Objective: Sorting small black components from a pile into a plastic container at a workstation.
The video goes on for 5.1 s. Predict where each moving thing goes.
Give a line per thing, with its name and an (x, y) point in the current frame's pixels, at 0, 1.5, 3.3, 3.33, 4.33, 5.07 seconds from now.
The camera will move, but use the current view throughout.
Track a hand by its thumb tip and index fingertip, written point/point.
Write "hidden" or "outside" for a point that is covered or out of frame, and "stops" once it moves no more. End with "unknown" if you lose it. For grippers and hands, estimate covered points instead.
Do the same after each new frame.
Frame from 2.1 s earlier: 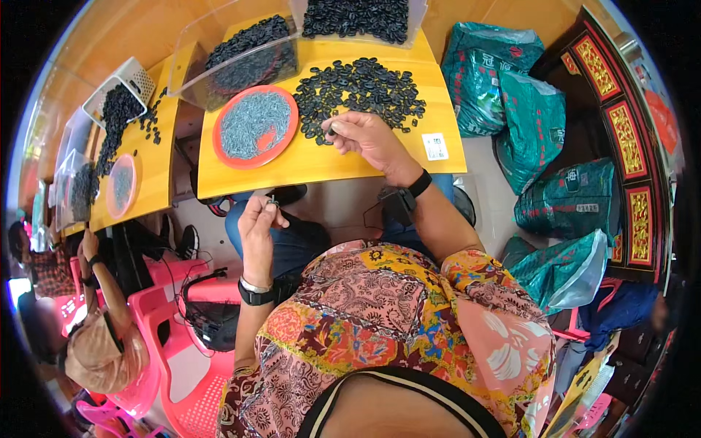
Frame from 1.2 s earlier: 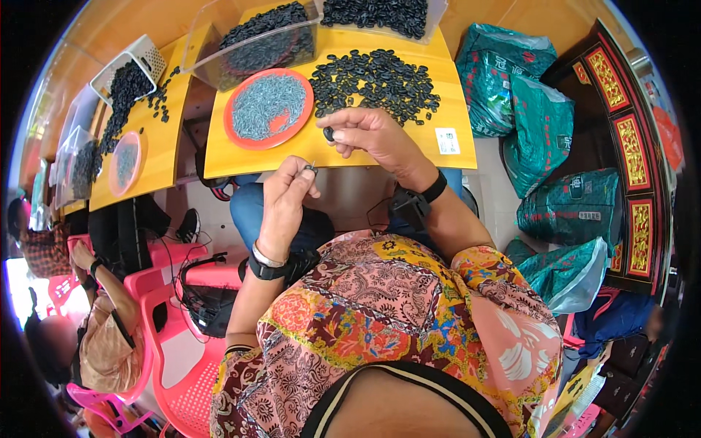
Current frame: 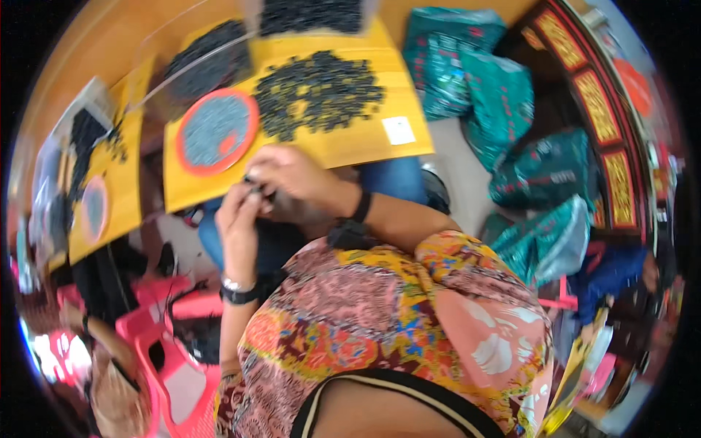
black oval plastic shell: (252, 178) (270, 176) (270, 191) (270, 192) (268, 186) (269, 176)
right hand: (253, 172)/(249, 177) (280, 173)/(269, 171) (274, 187)/(267, 186) (273, 186)/(266, 186) (277, 185)/(271, 181) (277, 168)/(272, 169)

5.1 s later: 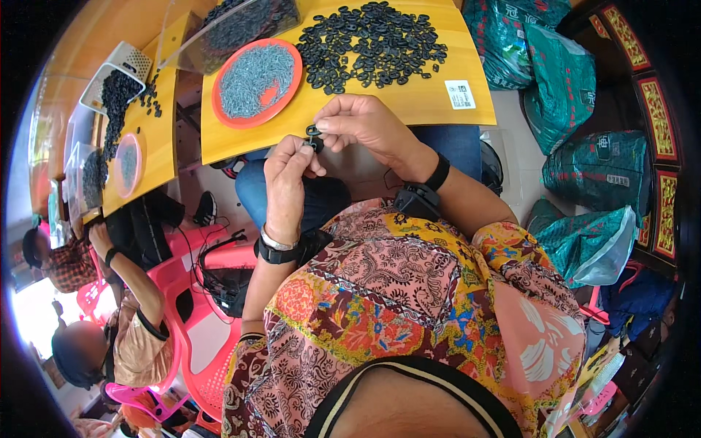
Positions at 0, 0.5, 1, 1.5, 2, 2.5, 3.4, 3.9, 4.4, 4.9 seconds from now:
black oval plastic shell: (313, 130) (315, 127) (311, 145) (311, 147) (317, 139) (316, 138) (317, 145) (312, 143) (315, 138) (309, 149)
left hand: (307, 146)/(314, 158) (308, 153)/(314, 161) (304, 163)/(303, 162) (305, 159)/(311, 161) (305, 155)/(313, 161) (305, 154)/(312, 164) (309, 154)/(315, 167) (308, 150)/(315, 162) (307, 148)/(313, 153) (307, 159)/(300, 141)
right hand: (323, 122)/(318, 123) (327, 131)/(320, 122) (329, 142)/(316, 137) (318, 151)/(310, 143) (327, 134)/(315, 132) (327, 133)/(314, 131) (325, 144)/(313, 140) (321, 150)/(308, 138) (323, 154)/(307, 133) (321, 162)/(303, 145)

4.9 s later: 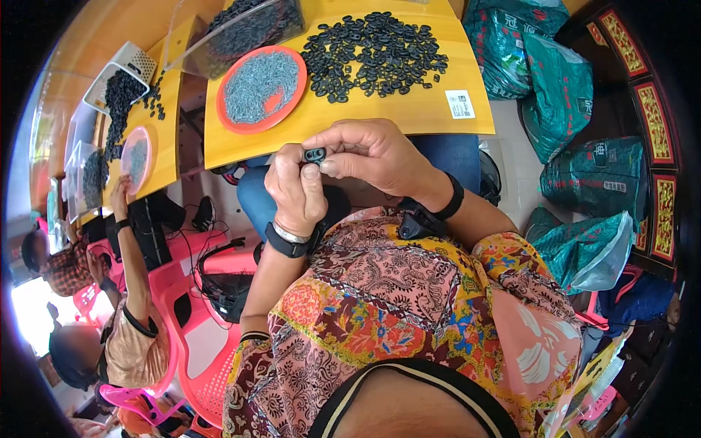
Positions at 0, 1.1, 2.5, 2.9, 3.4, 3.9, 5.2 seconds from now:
black oval plastic shell: (314, 154) (333, 105) hidden hidden hidden hidden hidden
small black plastic insert: hidden hidden (340, 61) (328, 69) (322, 85) hidden (311, 82)
left hand: (313, 164)/(306, 147) (297, 182)/(295, 177) (283, 76)/(294, 79) (303, 85)/(310, 81) (318, 88)/(321, 91) stops
right hand: (326, 167)/(308, 151) (335, 113)/(327, 96) (344, 67)/(348, 62) (335, 73)/(339, 65) (329, 87)/(325, 81) (343, 76)/(338, 72) (322, 80)/(314, 77)

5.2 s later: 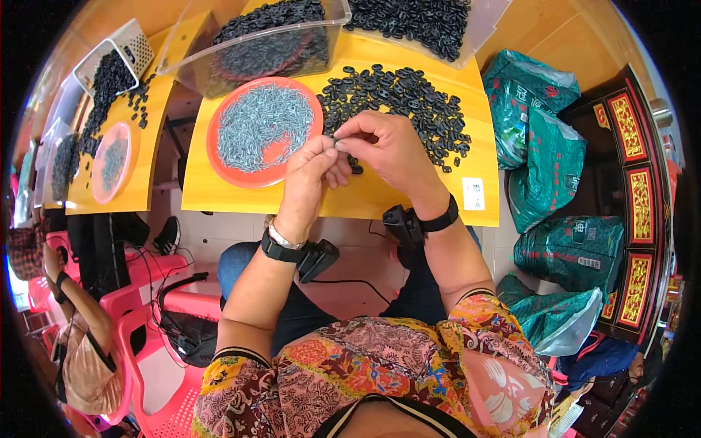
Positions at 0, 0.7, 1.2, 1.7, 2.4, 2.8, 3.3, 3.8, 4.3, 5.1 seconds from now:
small black plastic insert: (333, 142) (333, 142) (337, 146) hidden hidden hidden (313, 134) (316, 140) stops
small metal spring: hidden hidden hidden hidden hidden (283, 111) (341, 117) (323, 133) (322, 133) (316, 139)
left hand: (331, 150)/(340, 157) (330, 149)/(336, 157) (334, 152)/(344, 158) (272, 131)/(284, 138) (217, 123)/(229, 128) (236, 119)/(246, 127) (314, 140)/(317, 152) (316, 144)/(325, 150) (314, 144)/(320, 153) (310, 146)/(320, 155)
right hand: (347, 145)/(339, 138) (342, 146)/(333, 136) (350, 147)/(340, 142) (343, 140)/(334, 132) (282, 127)/(284, 122) (286, 114)/(289, 117) (350, 118)/(344, 119) (327, 131)/(326, 138) (327, 132)/(328, 138) (323, 138)/(323, 143)

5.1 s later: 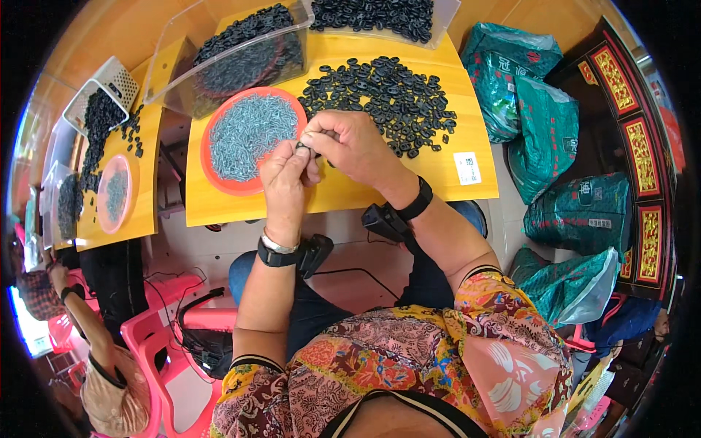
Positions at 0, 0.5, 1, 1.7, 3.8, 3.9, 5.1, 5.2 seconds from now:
small black plastic insert: (301, 146) (269, 142) (264, 139) (272, 142) (299, 145) (299, 145) hidden hidden
black oval plastic shell: hidden hidden (317, 151) (316, 126) (309, 134) (309, 134) (300, 139) (301, 139)
left hand: (298, 148)/(309, 156) (271, 144)/(283, 148) (263, 142)/(275, 145) (270, 145)/(280, 148) (298, 146)/(305, 156) stops
right hand: (309, 138)/(310, 144) (336, 120)/(332, 116) (320, 155)/(317, 147) (323, 122)/(309, 119) (320, 128)/(314, 129) (319, 128)/(314, 129) (308, 155)/(302, 137) (308, 156)/(303, 138)

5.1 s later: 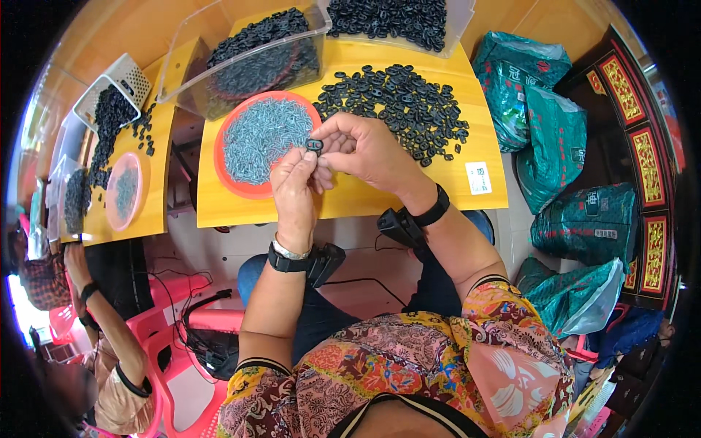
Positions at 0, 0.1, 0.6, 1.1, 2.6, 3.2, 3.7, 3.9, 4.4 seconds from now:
left hand: (309, 153)/(321, 163) (310, 154)/(323, 163) (314, 157)/(326, 162) (309, 167)/(307, 154) (297, 150)/(301, 153) (300, 145)/(304, 150) stops
right hand: (322, 161)/(316, 142) (322, 162)/(317, 144) (327, 158)/(321, 143) (320, 169)/(310, 153) (335, 49)/(330, 38) (367, 107)/(369, 107) (342, 83)/(344, 80) (341, 87)/(343, 84) (363, 98)/(363, 94)

